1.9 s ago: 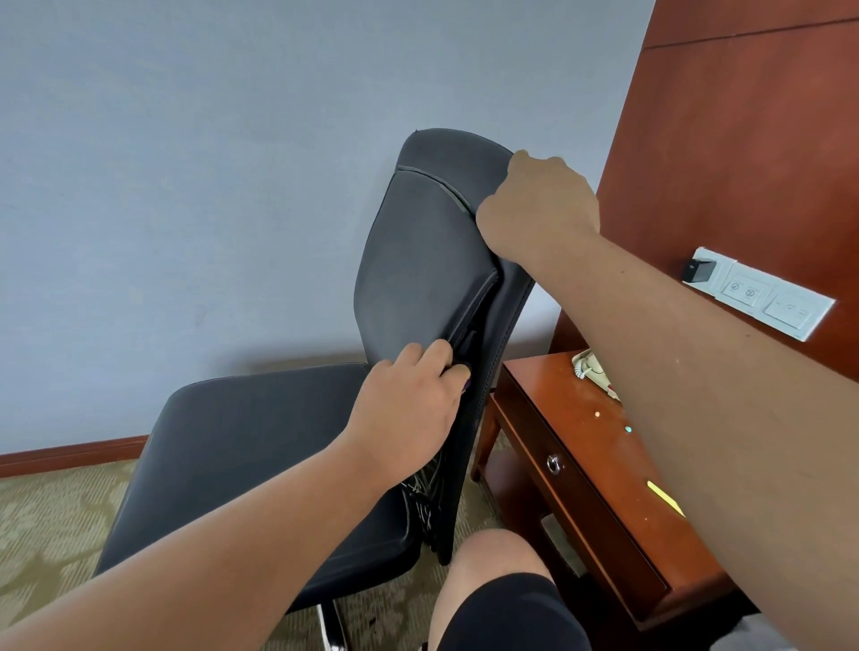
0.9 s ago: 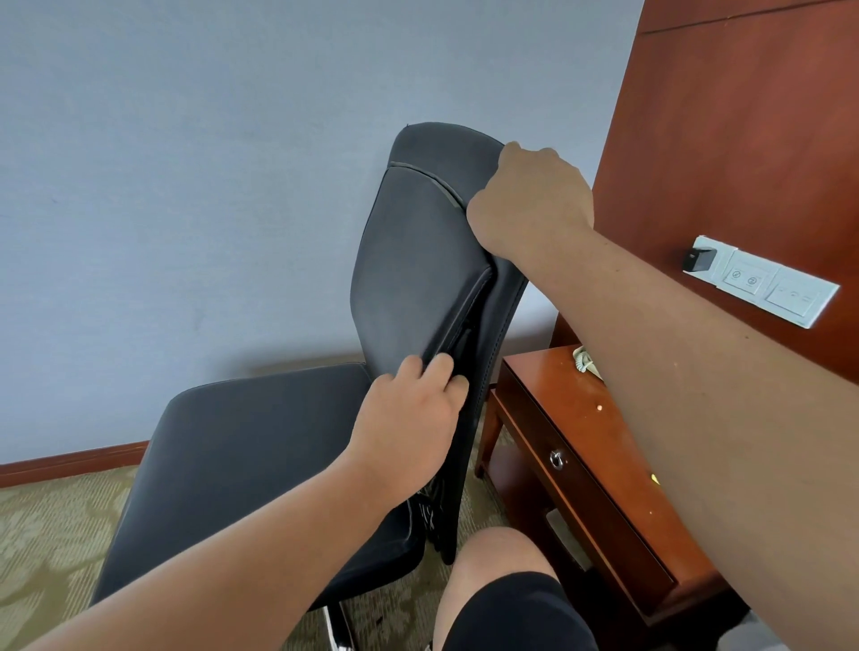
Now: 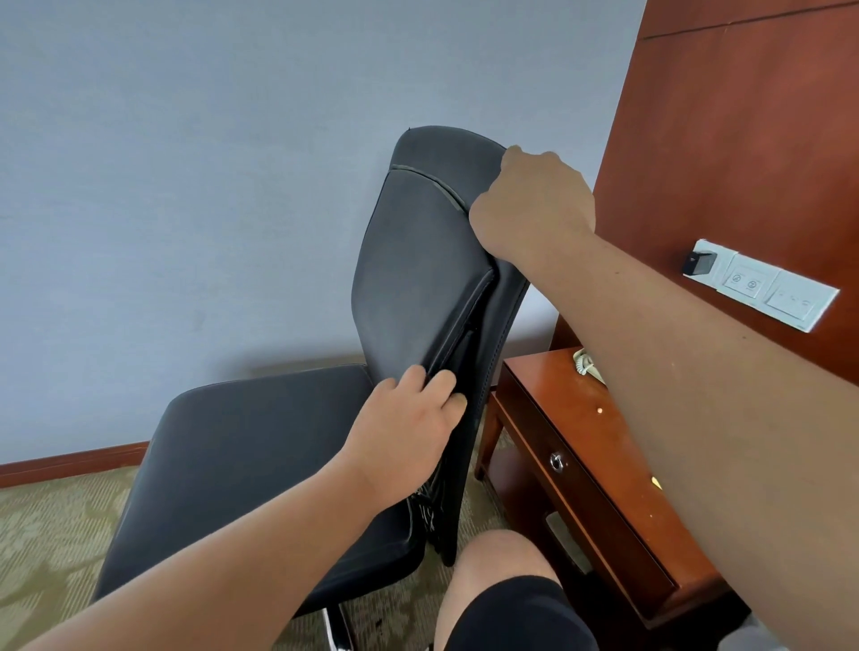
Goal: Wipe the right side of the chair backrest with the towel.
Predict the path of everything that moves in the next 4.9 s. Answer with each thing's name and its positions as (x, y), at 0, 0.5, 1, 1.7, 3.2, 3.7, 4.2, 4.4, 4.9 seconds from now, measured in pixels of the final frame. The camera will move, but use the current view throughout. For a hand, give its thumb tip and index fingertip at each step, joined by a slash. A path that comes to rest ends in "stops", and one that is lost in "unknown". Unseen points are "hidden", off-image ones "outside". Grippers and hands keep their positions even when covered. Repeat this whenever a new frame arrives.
purple towel: (468, 348) (483, 303) (451, 358) (483, 312) (448, 346) (455, 321) (456, 351) (446, 370) (464, 370)
left hand: (431, 426)/(447, 410) (485, 299)/(481, 286) (446, 381)/(462, 358) (482, 314)/(481, 297) (458, 327)/(455, 318) (468, 320)/(462, 305) (460, 356)/(458, 344) (449, 376)/(446, 366) (464, 378)/(467, 360)

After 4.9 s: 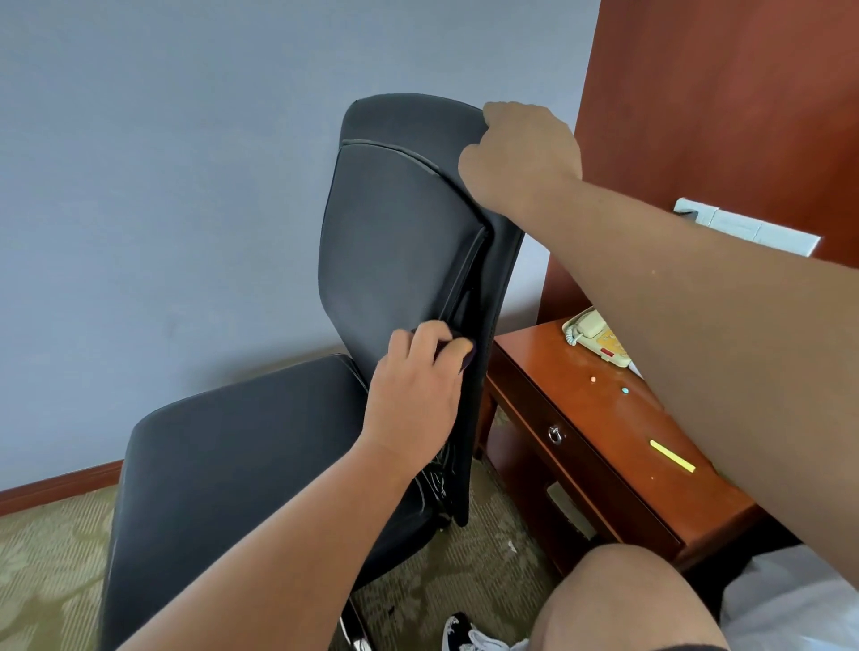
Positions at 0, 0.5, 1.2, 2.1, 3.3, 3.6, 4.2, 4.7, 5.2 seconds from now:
purple towel: (456, 352) (457, 362) hidden hidden (430, 322) (430, 378) (465, 306) (424, 397) (421, 420)
left hand: (457, 360)/(459, 341) (460, 361)/(456, 347) (445, 383)/(453, 380) (446, 386)/(450, 381) (447, 324)/(447, 305) (440, 375)/(442, 362) (471, 298)/(470, 290) (433, 393)/(437, 383) (430, 418)/(434, 408)

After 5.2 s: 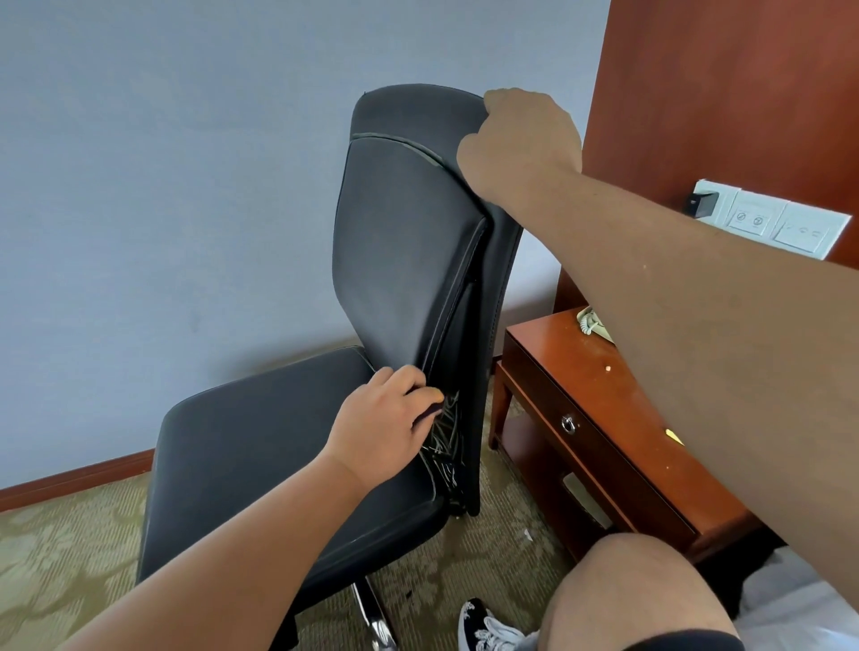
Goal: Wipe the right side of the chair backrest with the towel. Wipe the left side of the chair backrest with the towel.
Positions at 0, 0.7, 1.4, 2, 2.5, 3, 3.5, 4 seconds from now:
purple towel: (428, 409) (445, 406) (426, 401) (411, 397) (418, 382) (426, 362) (392, 268) (453, 102)
left hand: (436, 407)/(440, 398) (444, 405)/(446, 392) (445, 413)/(461, 394) (458, 423)/(465, 401) (450, 413)/(461, 393) (457, 344)/(447, 333) (396, 192)/(397, 226) (458, 229)/(430, 218)
right hand: (499, 145)/(495, 144) (498, 146)/(495, 143) (496, 145)/(498, 138) (501, 148)/(501, 142) (497, 144)/(499, 135) (489, 138)/(490, 132) (417, 235)/(429, 212) (459, 16)/outside

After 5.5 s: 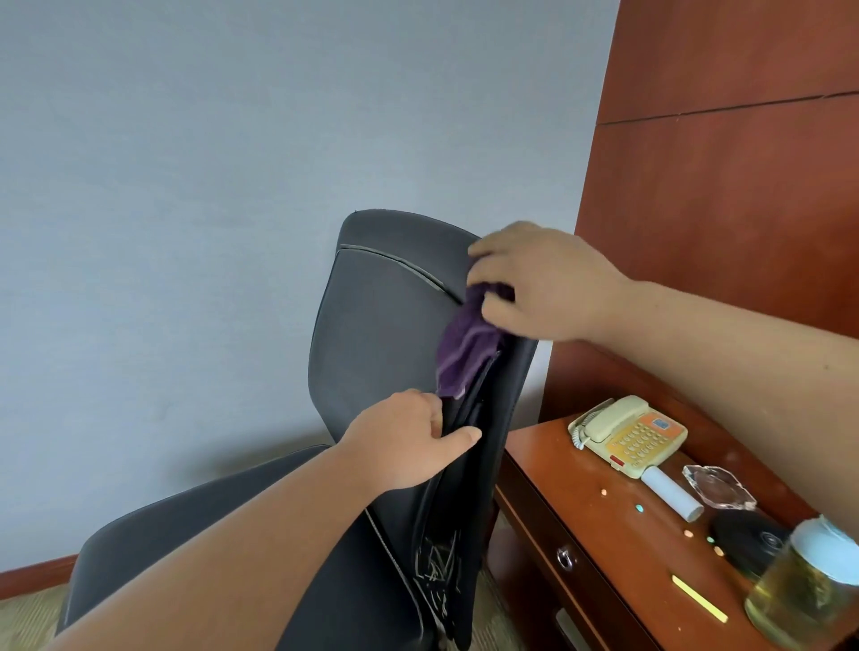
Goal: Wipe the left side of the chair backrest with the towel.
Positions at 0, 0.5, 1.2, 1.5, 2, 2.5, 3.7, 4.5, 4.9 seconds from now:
purple towel: (468, 341) (464, 391) (484, 402) (481, 414) (422, 532) (433, 490) (454, 502) (475, 498) (419, 558)
left hand: (476, 427)/(430, 438) (421, 363)/(416, 372) (468, 424)/(426, 414) (428, 493)/(401, 476) (380, 466)/(405, 459) (360, 463)/(375, 464) (424, 500)/(402, 498) (444, 456)/(414, 471) (439, 452)/(415, 473)
right hand: (487, 294)/(473, 292) (476, 371)/(493, 371) (504, 387)/(501, 357) (499, 391)/(496, 358) (438, 505)/(427, 476) (442, 518)/(422, 491) (480, 459)/(464, 440) (483, 463)/(489, 444) (436, 508)/(439, 488)

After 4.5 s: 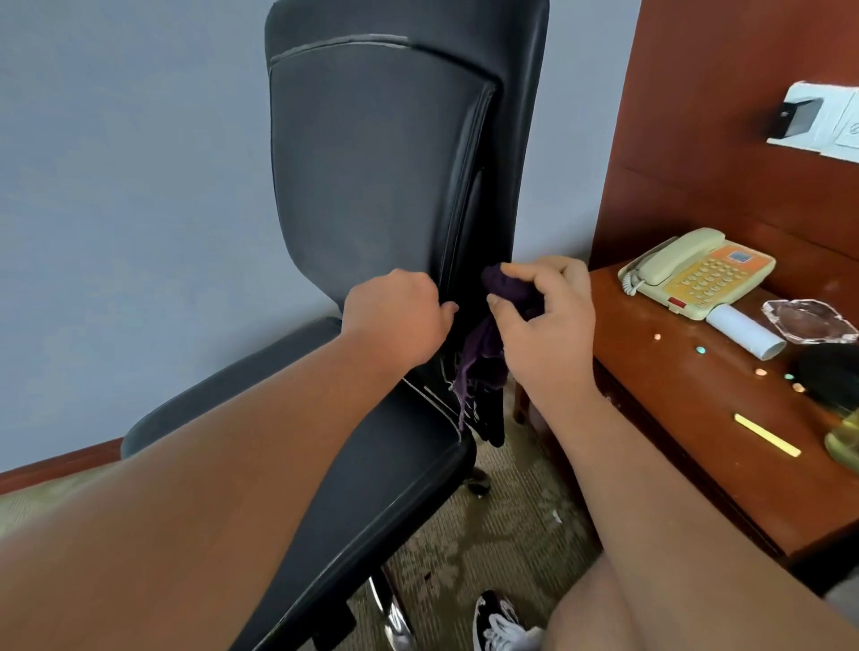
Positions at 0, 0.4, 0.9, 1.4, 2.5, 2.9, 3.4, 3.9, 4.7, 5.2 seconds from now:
purple towel: (489, 336) (432, 404) (423, 421) (418, 419) (427, 460) (431, 428) (434, 427) (436, 440) (424, 414) (426, 444)
left hand: (452, 295)/(418, 315) (446, 291)/(417, 315) (447, 292)/(418, 316) (446, 292)/(415, 317) (439, 303)/(410, 330) stops
right hand: (497, 296)/(504, 270) (448, 354)/(450, 333) (443, 362)/(449, 347) (441, 361)/(447, 343) (434, 418)/(438, 404) (446, 374)/(454, 361) (448, 372)/(455, 361) (454, 380)/(459, 373) (444, 360)/(448, 346) (450, 384)/(453, 373)

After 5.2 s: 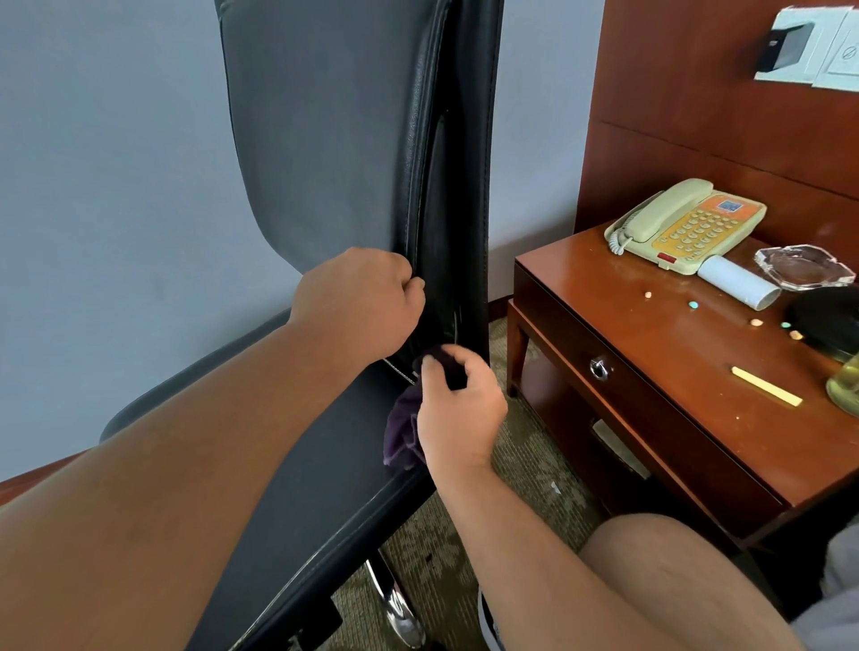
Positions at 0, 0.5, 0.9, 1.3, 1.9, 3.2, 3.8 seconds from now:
purple towel: (408, 421) (410, 443) (428, 374) (442, 394) (433, 411) (420, 387) (424, 402)
right hand: (430, 355)/(433, 343) (434, 390)/(439, 385) (424, 359)/(430, 351) (439, 378)/(443, 369) (443, 358)/(448, 348) (459, 320)/(467, 331) (460, 341)/(468, 349)

